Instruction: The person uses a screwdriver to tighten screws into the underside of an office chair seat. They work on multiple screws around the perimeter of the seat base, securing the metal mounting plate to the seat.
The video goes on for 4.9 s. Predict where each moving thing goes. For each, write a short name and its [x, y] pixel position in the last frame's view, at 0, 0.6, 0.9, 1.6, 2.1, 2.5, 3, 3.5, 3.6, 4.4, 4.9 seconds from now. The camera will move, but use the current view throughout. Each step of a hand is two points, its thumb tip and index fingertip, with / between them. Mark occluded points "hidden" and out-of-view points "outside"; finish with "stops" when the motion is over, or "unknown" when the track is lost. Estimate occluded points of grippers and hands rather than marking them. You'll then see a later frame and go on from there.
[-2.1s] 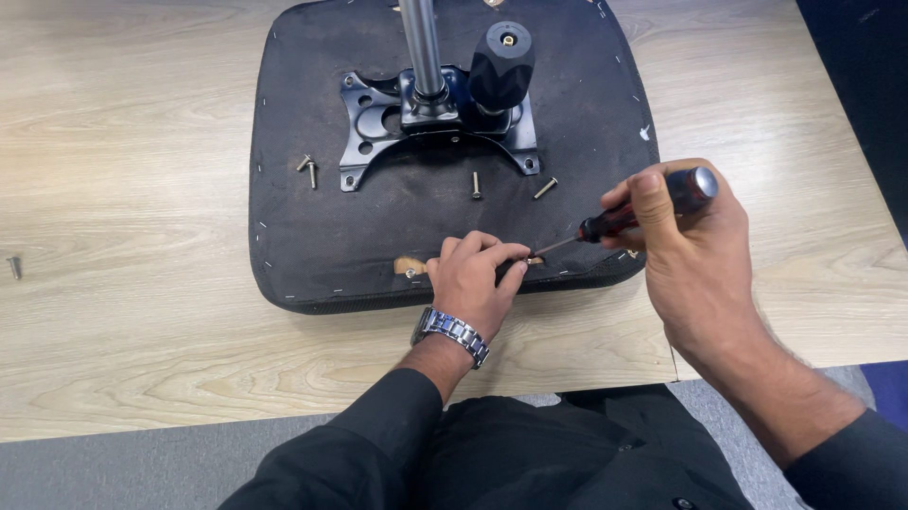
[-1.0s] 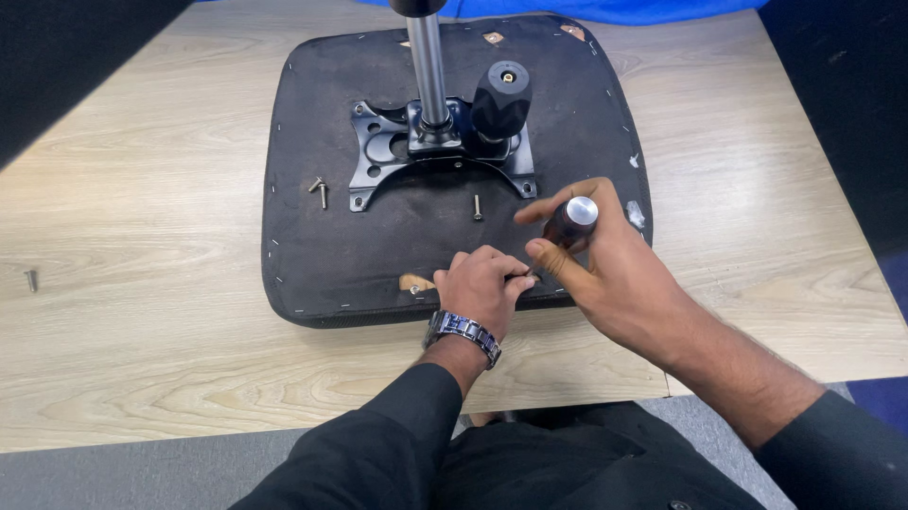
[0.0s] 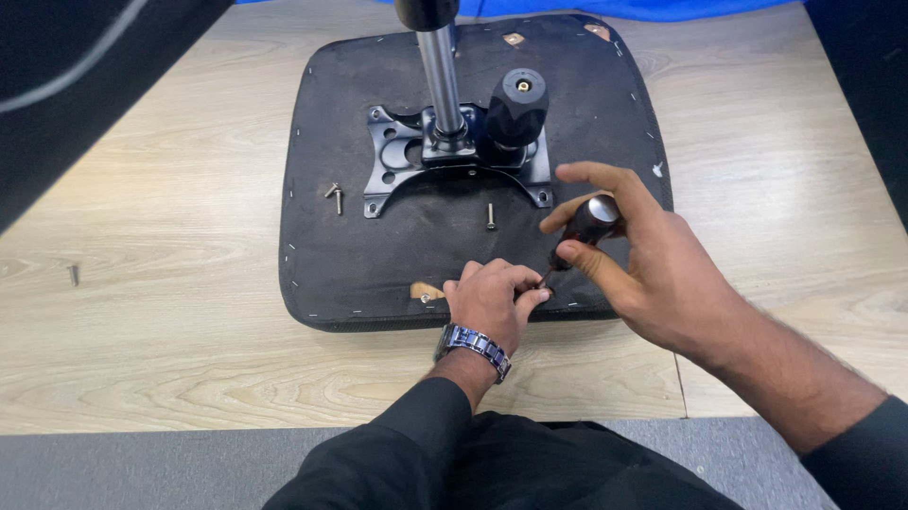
dark red-handled screwdriver: [582, 234] [578, 239] [575, 238] [583, 238] [571, 236] [574, 233] [564, 230] [570, 230] [565, 220] [565, 235] [565, 237]
right hand: [563, 251]/[564, 180] [553, 266]/[553, 197] [564, 261]/[558, 188] [557, 253]/[559, 206] [558, 260]/[555, 205] [549, 258]/[557, 190] [544, 254]/[554, 188] [543, 252]/[549, 200] [551, 244]/[550, 186] [544, 256]/[541, 203] [548, 257]/[543, 200]

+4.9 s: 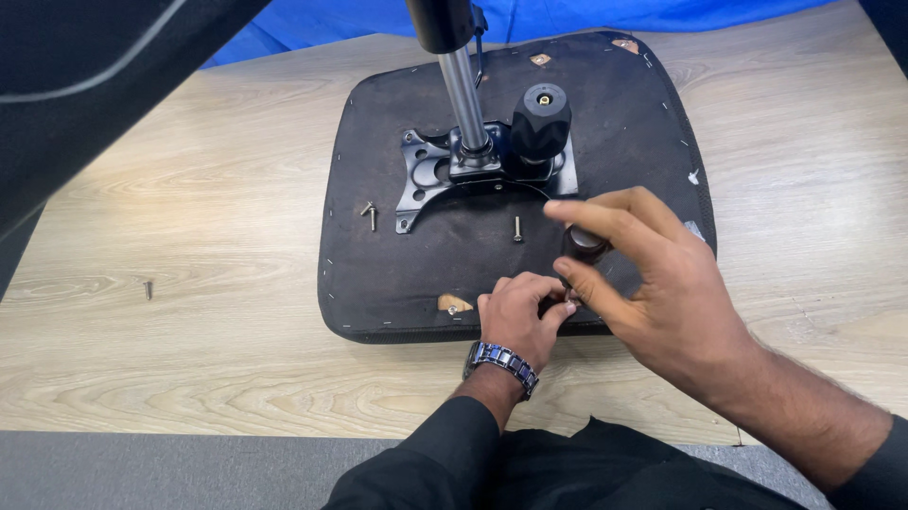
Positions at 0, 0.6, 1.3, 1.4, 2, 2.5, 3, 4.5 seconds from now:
left hand: [569, 307]/[567, 300] [571, 307]/[573, 295] [575, 307]/[569, 297] [577, 309]/[567, 300] [580, 311]/[570, 305] [578, 312]/[572, 305] [578, 313]/[574, 304] [600, 266]/[581, 229]
right hand: [565, 271]/[557, 216] [577, 260]/[564, 212] [556, 276]/[559, 226] [560, 276]/[557, 218] [566, 259]/[558, 206] [569, 265]/[550, 213] [576, 266]/[565, 217] [582, 262]/[576, 211]

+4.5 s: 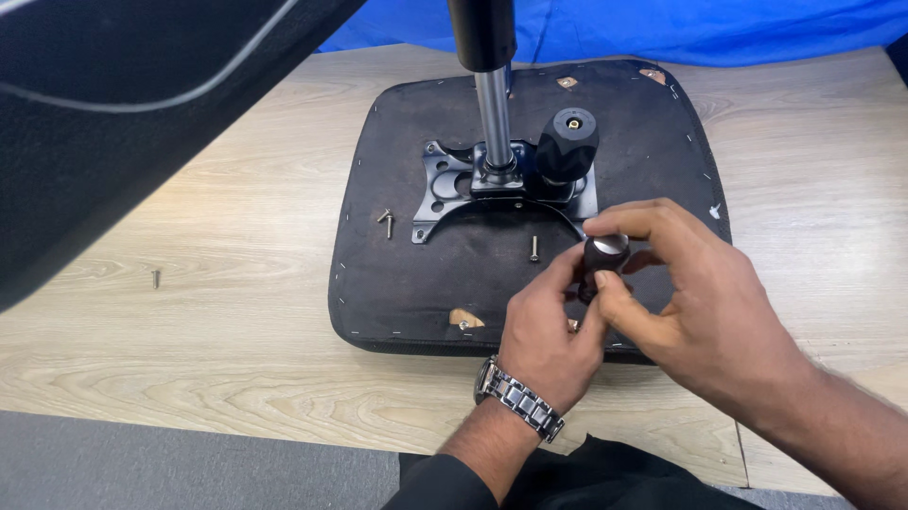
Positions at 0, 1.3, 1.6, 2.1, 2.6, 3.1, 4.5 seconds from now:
dark red-handled screwdriver: [600, 261] [600, 271] [603, 270] [596, 269] [607, 272] [596, 277] [612, 274]
left hand: [616, 286]/[598, 247] [630, 288]/[587, 274] [630, 282]/[587, 272] [628, 285]/[589, 276] [627, 287]/[594, 272] [631, 286]/[601, 273] [635, 291]/[605, 258]
right hand: [599, 281]/[596, 229] [585, 290]/[582, 253] [602, 286]/[591, 240] [600, 292]/[595, 240] [601, 292]/[595, 244] [597, 303]/[578, 251] [606, 289]/[593, 241]

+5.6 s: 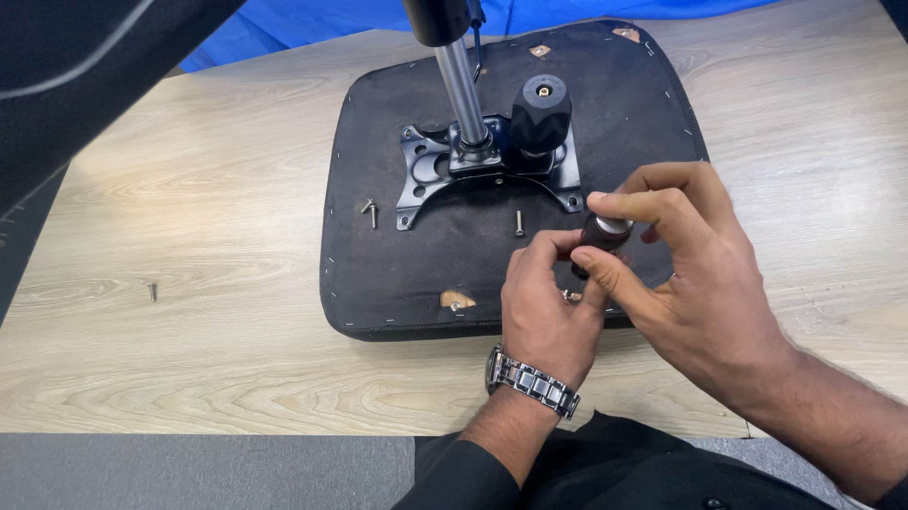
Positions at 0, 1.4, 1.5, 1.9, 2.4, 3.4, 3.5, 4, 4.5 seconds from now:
dark red-handled screwdriver: [600, 241] [601, 244] [601, 252] [589, 244] [580, 255] [587, 246] [591, 255] [589, 260] [586, 265]
left hand: [612, 261]/[578, 240] [627, 264]/[582, 243] [627, 265]/[580, 245] [622, 258]/[581, 252] [618, 264]/[586, 258] [622, 262]/[584, 252] [624, 266]/[579, 257] [621, 257]/[573, 251] [618, 267]/[579, 263]
right hand: [584, 262]/[600, 202] [584, 266]/[598, 210] [578, 267]/[597, 218] [577, 276]/[574, 214] [575, 277]/[563, 225] [577, 274]/[579, 216] [564, 276]/[576, 216] [567, 282]/[563, 242] [559, 287]/[568, 233]

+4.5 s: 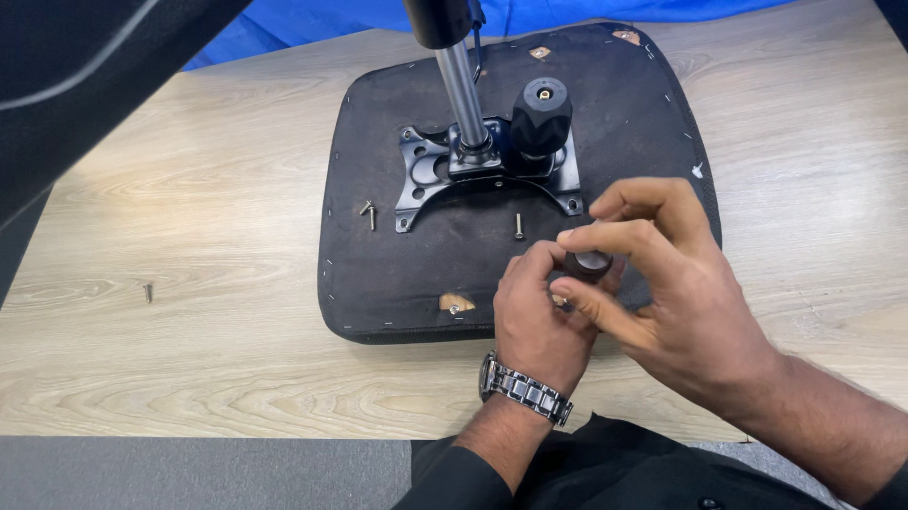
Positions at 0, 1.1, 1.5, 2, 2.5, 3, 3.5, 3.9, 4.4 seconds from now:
dark red-handled screwdriver: [585, 268] [591, 255] [587, 263] [593, 251] [592, 246] [590, 253] [584, 253] [578, 250] [577, 244]
left hand: [617, 269]/[578, 266] [622, 273]/[584, 246] [621, 268]/[575, 258] [622, 264]/[581, 250] [626, 265]/[577, 248] [624, 268]/[582, 257] [617, 269]/[575, 255] [615, 262]/[579, 255] [605, 263]/[574, 249]
right hand: [558, 291]/[566, 237] [577, 281]/[590, 228] [567, 289]/[572, 243] [573, 275]/[595, 234] [575, 267]/[591, 231] [568, 283]/[590, 238] [567, 285]/[560, 245] [567, 280]/[566, 223] [587, 266]/[569, 220]

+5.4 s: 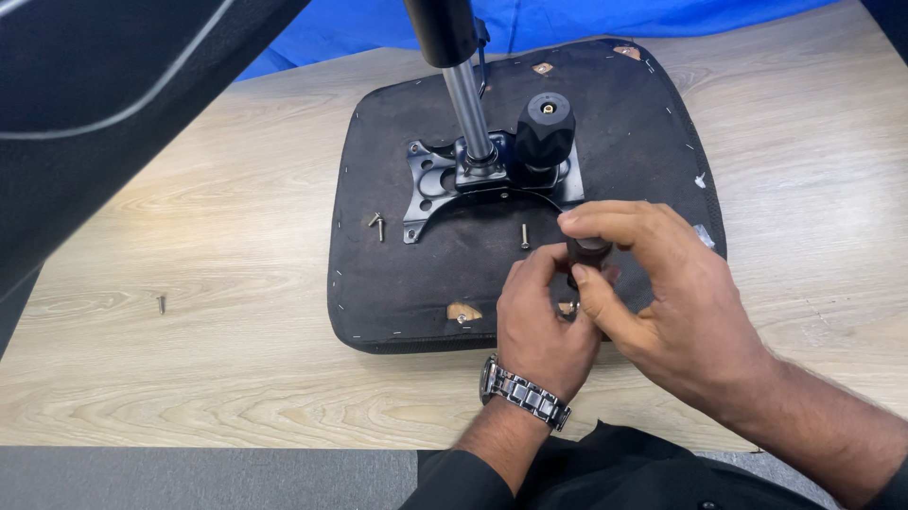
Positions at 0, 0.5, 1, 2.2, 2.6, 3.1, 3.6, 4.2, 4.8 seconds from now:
right hand: [579, 276]/[575, 229] [573, 273]/[554, 235] [577, 276]/[573, 220] [572, 277]/[586, 228] [569, 283]/[571, 238] [575, 272]/[592, 222] [576, 272]/[591, 238] [578, 275]/[593, 239] [585, 271]/[582, 226]

